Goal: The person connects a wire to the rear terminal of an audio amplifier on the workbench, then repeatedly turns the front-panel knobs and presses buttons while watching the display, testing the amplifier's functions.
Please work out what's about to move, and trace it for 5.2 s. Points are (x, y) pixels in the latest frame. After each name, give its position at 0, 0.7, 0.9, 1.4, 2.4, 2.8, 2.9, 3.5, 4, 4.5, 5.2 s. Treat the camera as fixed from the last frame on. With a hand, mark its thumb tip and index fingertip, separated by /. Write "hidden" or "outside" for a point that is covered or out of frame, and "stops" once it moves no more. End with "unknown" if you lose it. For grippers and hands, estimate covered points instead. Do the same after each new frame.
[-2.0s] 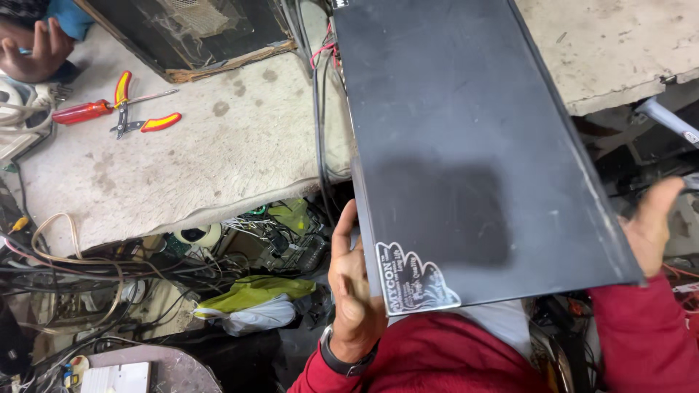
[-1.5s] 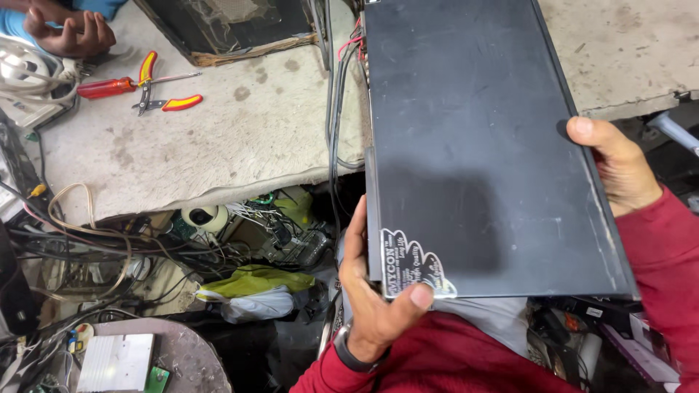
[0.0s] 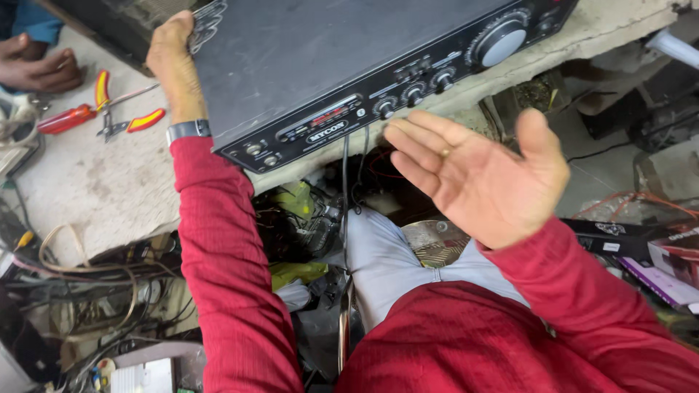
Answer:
black MYCON amplifier: (355, 55) (373, 29) (373, 15) (358, 47) stops
grey cable: (345, 180) (345, 180) (345, 180) (345, 180) (348, 169) (353, 162) (359, 151) (352, 169) stops
left hand: outside (182, 140)/(203, 89) (183, 117)/(203, 73) (197, 168)/(192, 126) (346, 203)/(341, 208) (376, 175)/(376, 172) (377, 191)/(360, 178) (397, 241)/(392, 229) (387, 232)/(385, 225) stops
right hand: (533, 115)/(421, 111) outside outside (481, 37)/outside (489, 41)/(520, 40) (498, 31)/(519, 45) (490, 41)/(508, 41) (492, 50)/(515, 34) (481, 37)/(509, 54) (473, 39)/(498, 37) (436, 65)/(448, 73)

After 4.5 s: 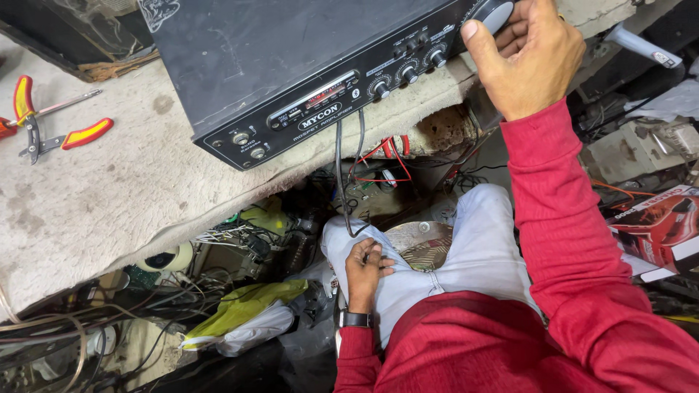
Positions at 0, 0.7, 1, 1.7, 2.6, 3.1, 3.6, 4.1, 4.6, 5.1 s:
right hand: (476, 29)/(501, 27) (437, 59)/(449, 68) (439, 47)/(455, 76) (434, 59)/(449, 64) (435, 62)/(450, 69) (434, 65)/(449, 65) (433, 68)/(455, 62) (405, 83)/(425, 82) (502, 27)/(540, 8) (446, 59)/(462, 74)

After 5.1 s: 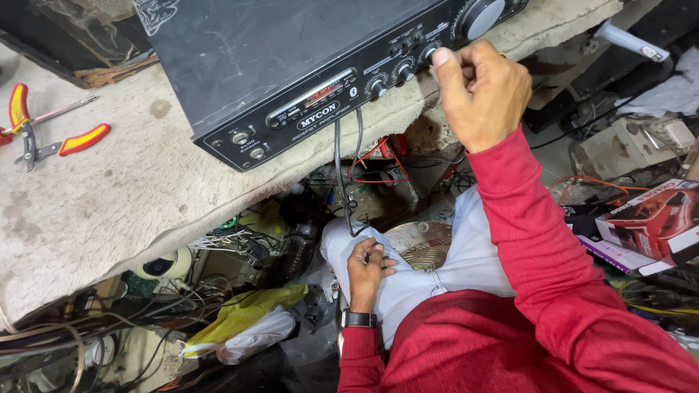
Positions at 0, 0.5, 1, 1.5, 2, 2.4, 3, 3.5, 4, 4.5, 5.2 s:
right hand: (440, 53)/(456, 68) (431, 59)/(444, 64) (427, 54)/(443, 71) (426, 64)/(445, 51) (425, 64)/(443, 55) (425, 65)/(443, 64) (377, 99)/(397, 94) (378, 94)/(386, 83) (374, 94)/(389, 82) (374, 93)/(389, 83) (469, 43)/(507, 6)

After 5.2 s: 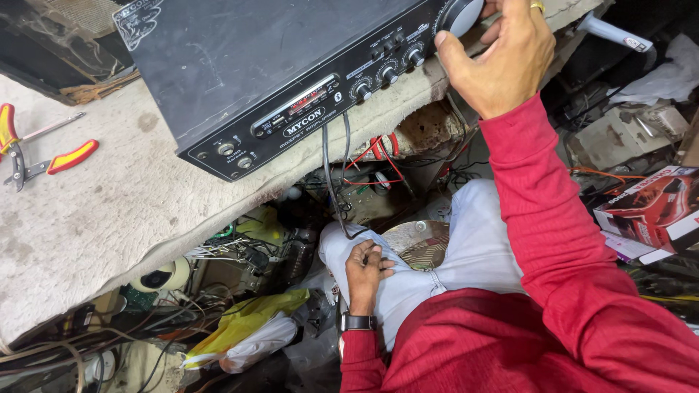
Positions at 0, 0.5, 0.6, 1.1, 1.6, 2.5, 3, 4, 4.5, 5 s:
left hand: (377, 247)/(374, 241) (379, 248)/(374, 241) (379, 248)/(374, 240) (379, 249)/(375, 242) (380, 248)/(376, 243) (383, 252)/(382, 243) (382, 249)/(382, 242) (380, 247)/(381, 240) (378, 240)/(377, 232) (378, 228)/(373, 221)
right hand: (452, 43)/(486, 5) (456, 30)/(486, 43) unknown

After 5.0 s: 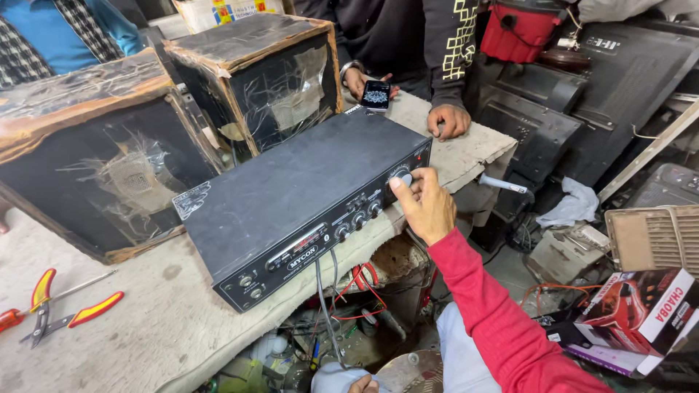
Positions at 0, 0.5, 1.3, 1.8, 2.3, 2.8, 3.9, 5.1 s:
left hand: (373, 355)/(367, 349) (373, 365)/(368, 360) (374, 371)/(371, 365) (370, 378)/(368, 372) stops

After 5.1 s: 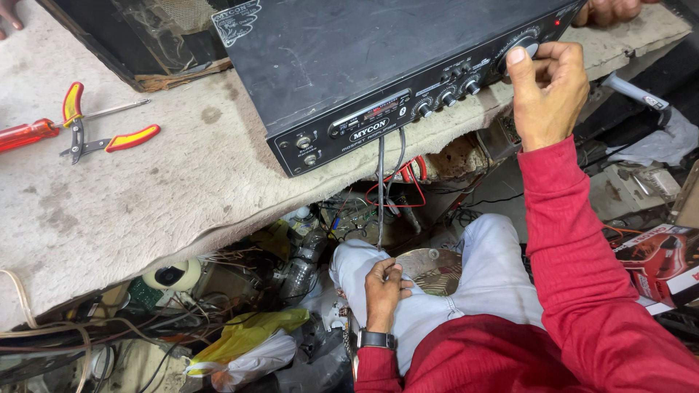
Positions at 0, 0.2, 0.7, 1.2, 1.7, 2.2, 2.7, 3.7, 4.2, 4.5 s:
right hand: (514, 58)/(536, 57) (510, 61)/(535, 58) (504, 65)/(533, 58) (505, 65)/(531, 56) (502, 67)/(532, 58) (501, 65)/(531, 57) (498, 65)/(528, 59) (498, 63)/(528, 56) (504, 62)/(535, 54) (504, 64)/(535, 54)

